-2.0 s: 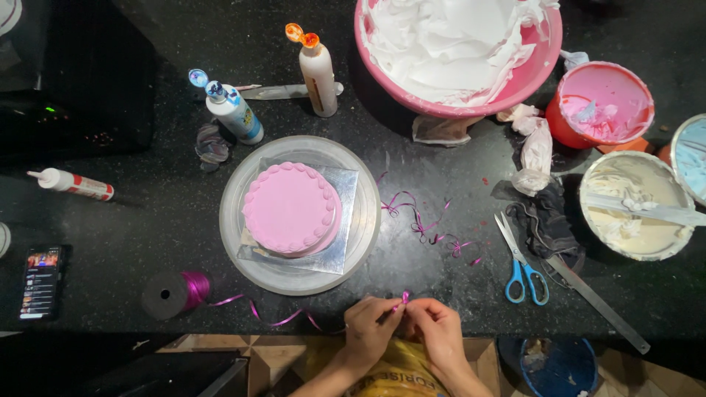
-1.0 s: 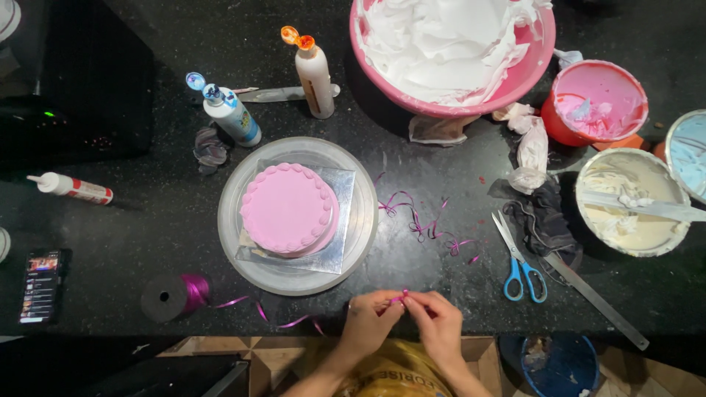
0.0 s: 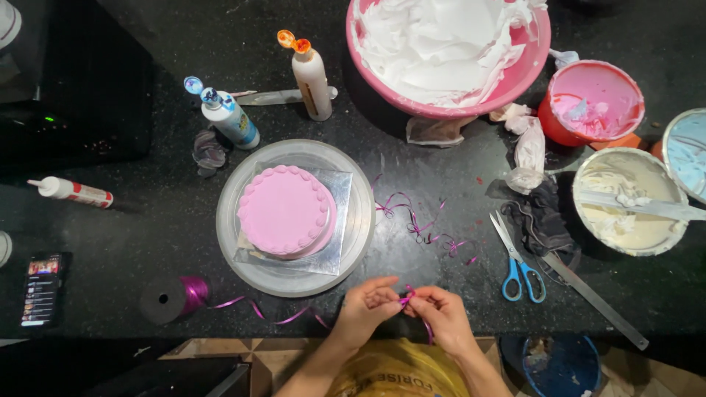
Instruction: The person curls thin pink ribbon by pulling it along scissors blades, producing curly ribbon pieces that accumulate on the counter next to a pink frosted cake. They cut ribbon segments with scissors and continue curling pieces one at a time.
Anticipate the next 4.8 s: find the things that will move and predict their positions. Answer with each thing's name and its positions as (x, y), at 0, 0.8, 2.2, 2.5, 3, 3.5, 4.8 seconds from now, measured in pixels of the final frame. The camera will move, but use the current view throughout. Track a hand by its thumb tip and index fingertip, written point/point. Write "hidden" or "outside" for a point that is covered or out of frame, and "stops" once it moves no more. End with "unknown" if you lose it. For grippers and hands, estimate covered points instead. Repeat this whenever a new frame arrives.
thin pink ribbon piece: (406, 299) hidden (399, 314) (394, 309) (402, 312) (412, 319) (411, 310)

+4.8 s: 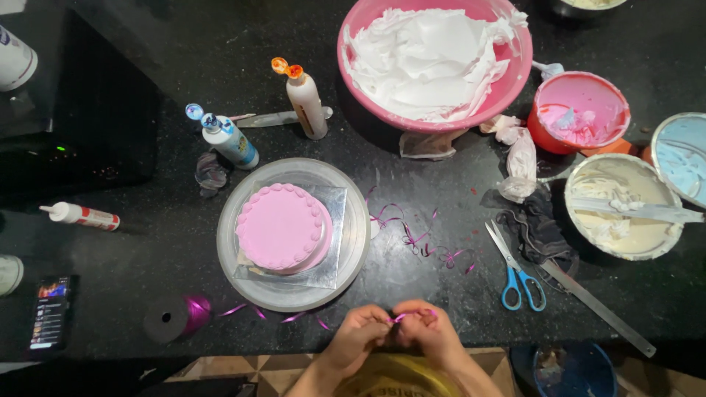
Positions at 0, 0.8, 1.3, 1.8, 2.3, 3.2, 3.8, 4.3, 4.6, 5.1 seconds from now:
blue-handled scissors: (514, 268) (514, 268) (514, 268) (514, 268) (514, 268) (461, 360) (420, 341) (452, 356) (519, 281) (517, 268)
spool of pink ribbon: (176, 316) (176, 316) (176, 316) (176, 316) (176, 316) (176, 316) (176, 316) (176, 316) (176, 316) (151, 245)
thin pink ribbon piece: (403, 316) (408, 330) (398, 314) (412, 313) (395, 311) (392, 277) (391, 275) (381, 275) (381, 275) (393, 275)
left hand: (384, 326)/(385, 325) (390, 330)/(386, 340) (389, 325)/(379, 328) (410, 317)/(404, 295) (382, 303)/(384, 308) (381, 305)/(380, 303) (381, 304)/(378, 304) (369, 317)/(365, 314) (265, 328)/(244, 319) (189, 269)/(141, 254)
right hand: (406, 319)/(400, 317) (427, 297)/(431, 326) (429, 341)/(423, 300) (412, 322)/(408, 316) (442, 270)/(447, 261) (474, 385)/(469, 364) (426, 360)/(425, 351) (450, 372)/(448, 348) (508, 305)/(514, 285) (402, 274)/(407, 267)

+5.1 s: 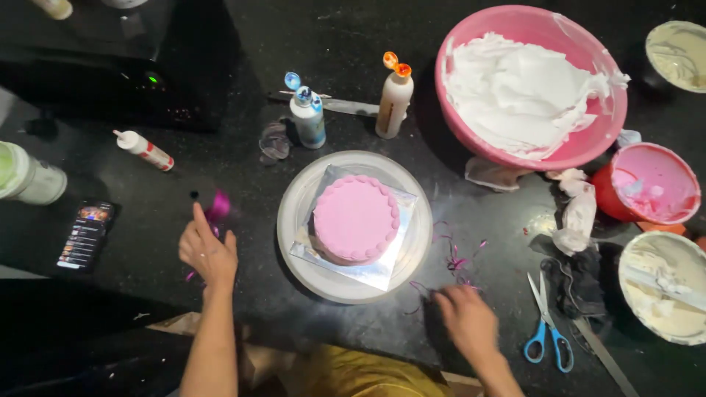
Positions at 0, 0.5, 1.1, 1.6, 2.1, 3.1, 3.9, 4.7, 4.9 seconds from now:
spool of pink ribbon: (205, 201) (199, 176) stops
thin pink ribbon piece: (422, 294) (437, 332) (453, 350) (451, 361) (452, 359) (451, 366) (444, 392) (445, 350) (455, 348)
left hand: (231, 234)/(194, 207) (377, 350)/(378, 335) (459, 363)/(465, 343) (456, 358)/(451, 360) (457, 356)/(450, 360) (449, 361)/(443, 368) (444, 387)/(440, 391) (448, 363)/(434, 369) (484, 379)/(468, 378)
right hand: (440, 298)/(445, 291) (441, 325)/(435, 326) (471, 363)/(473, 364) (472, 374)/(477, 372) (462, 375)/(463, 374) (475, 382)/(472, 367) outside (494, 395)/(496, 353) (467, 386)/(472, 377)

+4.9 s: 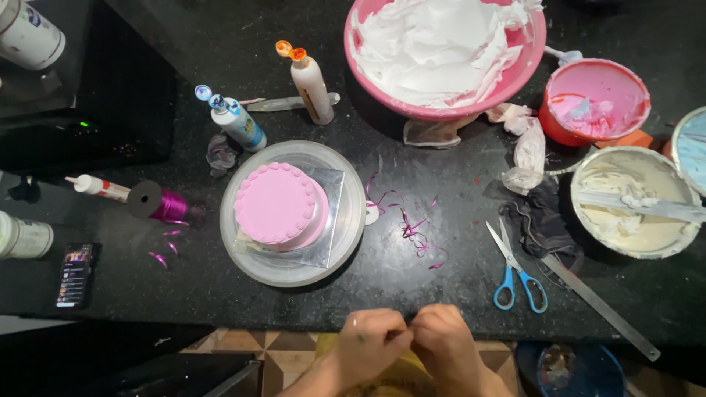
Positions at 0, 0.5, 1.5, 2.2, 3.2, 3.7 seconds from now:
thin pink ribbon piece: (408, 311) (431, 301) (441, 309) (391, 304) (355, 293) (346, 287)
left hand: (409, 333)/(395, 335) (408, 315)/(407, 295) (429, 313)/(438, 309) (384, 317)/(396, 332) (333, 317)/(337, 315) (325, 311)/(317, 305)
right hand: (409, 344)/(410, 335) (445, 303)/(432, 302) (439, 311)/(430, 305) (396, 308)/(384, 305) (365, 298)/(365, 297) (360, 294)/(359, 294)

